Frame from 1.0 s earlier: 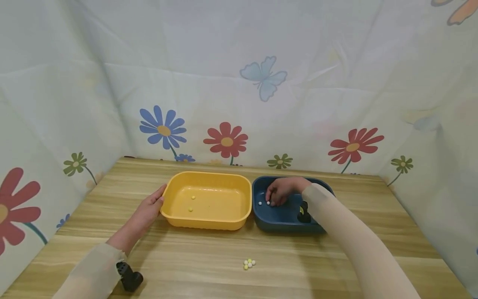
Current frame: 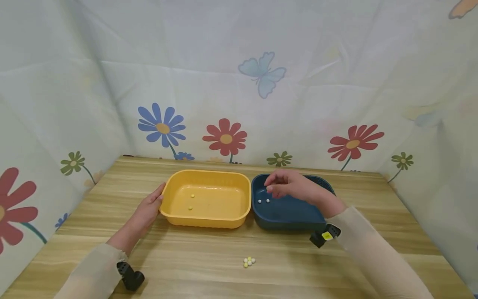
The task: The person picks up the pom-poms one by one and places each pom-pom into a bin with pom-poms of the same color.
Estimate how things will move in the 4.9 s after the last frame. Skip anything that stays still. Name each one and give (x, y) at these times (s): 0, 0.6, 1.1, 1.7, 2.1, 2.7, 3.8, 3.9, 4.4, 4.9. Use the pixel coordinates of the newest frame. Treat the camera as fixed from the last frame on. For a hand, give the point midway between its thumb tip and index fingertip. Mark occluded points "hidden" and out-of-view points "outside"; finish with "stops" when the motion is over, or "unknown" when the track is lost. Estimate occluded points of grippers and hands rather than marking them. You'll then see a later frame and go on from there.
white pom-pom: (253, 260) (253, 260) (253, 260) (253, 260) (253, 263) (256, 257) (270, 224) (272, 218) (279, 199) (279, 192)
right hand: (261, 187) (254, 232) (254, 252) (251, 259) (250, 260) (252, 255) (265, 222) (267, 218) (275, 199) (274, 192)

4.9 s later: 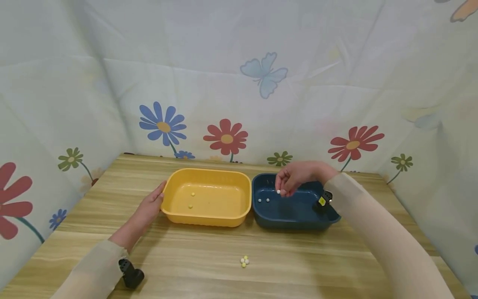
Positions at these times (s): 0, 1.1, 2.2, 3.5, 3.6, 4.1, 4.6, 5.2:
white pom-pom: (279, 192) (278, 198) (277, 201) stops
right hand: (274, 192) (274, 197) (273, 201) (272, 190) (270, 198) (255, 236) (247, 260) (246, 261)

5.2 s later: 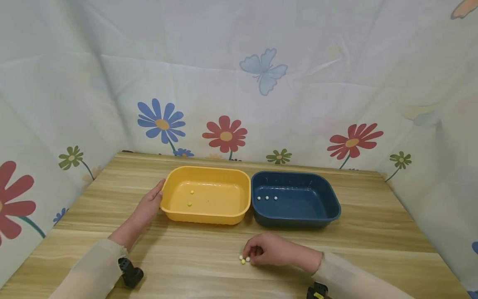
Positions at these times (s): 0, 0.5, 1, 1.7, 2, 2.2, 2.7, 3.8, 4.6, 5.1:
white pom-pom: (248, 259) (248, 260) (249, 254) (254, 229) (258, 221) (262, 211) (273, 189) (286, 190) (286, 198) (285, 199)
right hand: (244, 257) (244, 257) (246, 253) (250, 229) (254, 220) (257, 211) (269, 189) (282, 189) (281, 197) (280, 198)

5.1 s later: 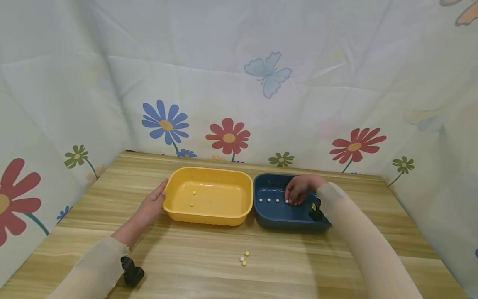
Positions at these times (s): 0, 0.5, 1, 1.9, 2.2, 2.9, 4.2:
right hand: (282, 200) (282, 200) (284, 195) (272, 203) (260, 223) (247, 247) (243, 246)

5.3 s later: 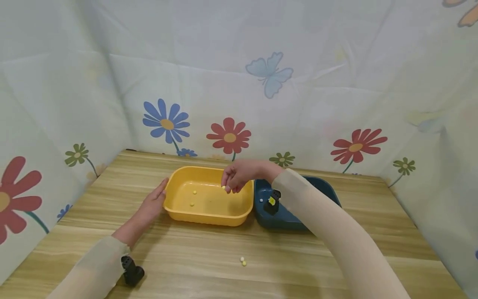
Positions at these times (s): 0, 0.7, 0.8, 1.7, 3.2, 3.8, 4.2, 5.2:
yellow pom-pom: (224, 188) (209, 184) (207, 185) (208, 192) stops
right hand: (221, 188) (207, 184) (206, 185) (205, 192) (228, 181) (240, 233) (243, 257) (243, 263)

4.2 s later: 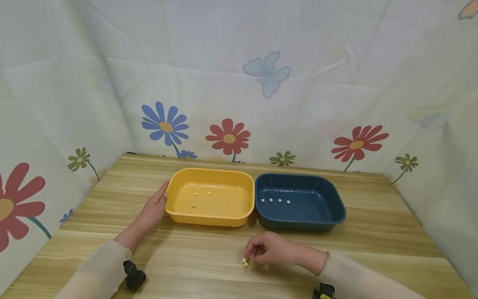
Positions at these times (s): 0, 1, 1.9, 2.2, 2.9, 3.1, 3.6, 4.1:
yellow pom-pom: (246, 264) (247, 266) (242, 245) (240, 224) (225, 193) (219, 189) (211, 185) (210, 193)
right hand: (244, 258) (244, 264) (239, 244) (235, 224) (222, 193) (217, 189) (209, 186) (207, 192)

